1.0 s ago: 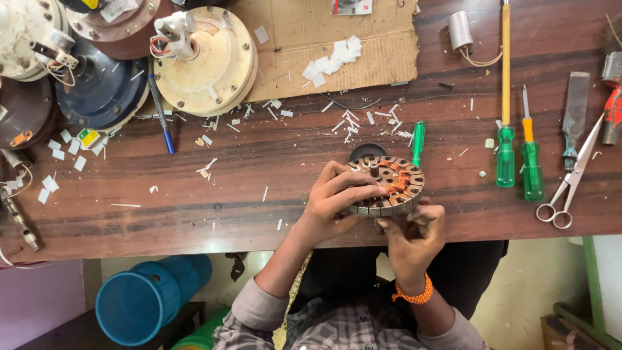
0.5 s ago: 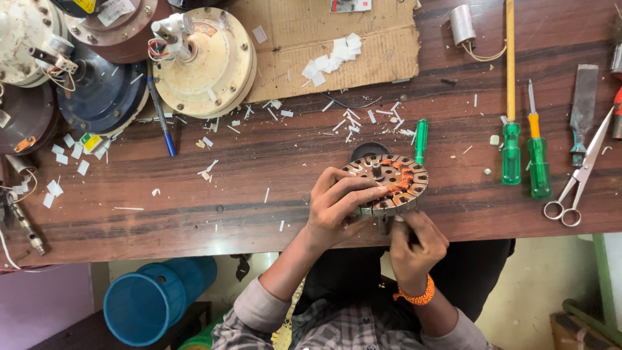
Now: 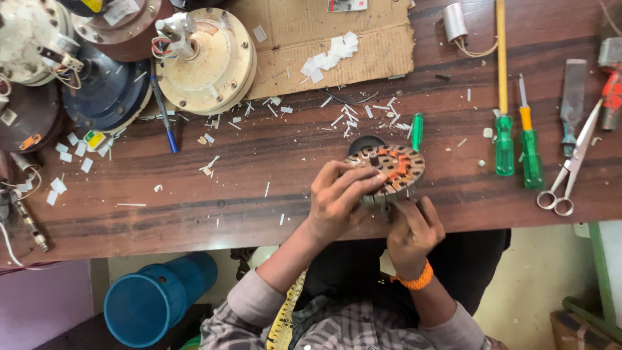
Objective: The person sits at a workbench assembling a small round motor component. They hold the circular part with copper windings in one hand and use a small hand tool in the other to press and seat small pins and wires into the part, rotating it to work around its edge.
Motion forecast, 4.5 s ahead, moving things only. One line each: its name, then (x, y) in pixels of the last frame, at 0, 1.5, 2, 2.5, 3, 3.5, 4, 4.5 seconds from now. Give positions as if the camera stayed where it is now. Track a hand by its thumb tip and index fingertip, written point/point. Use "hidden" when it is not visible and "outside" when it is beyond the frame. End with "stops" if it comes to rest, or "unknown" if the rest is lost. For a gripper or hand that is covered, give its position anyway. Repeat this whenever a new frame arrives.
round motor stator with copper windings and shaft: (386, 170) (366, 150) (379, 143) (377, 142) (374, 142) (379, 137) (386, 154) (388, 146)
left hand: (370, 197)/(382, 173) (344, 171)/(347, 141) (355, 165)/(360, 143) (354, 173)/(379, 164) (372, 178)/(367, 173) (376, 157)/(375, 163) (382, 166)/(382, 142) (377, 158)/(376, 115)
right hand: (409, 204)/(399, 197) (380, 182)/(367, 164) (388, 180)/(375, 161) (389, 192)/(377, 178) (389, 195)/(397, 188) (386, 105)/(390, 98) (446, 101)/(451, 96) (393, 197)/(398, 191)

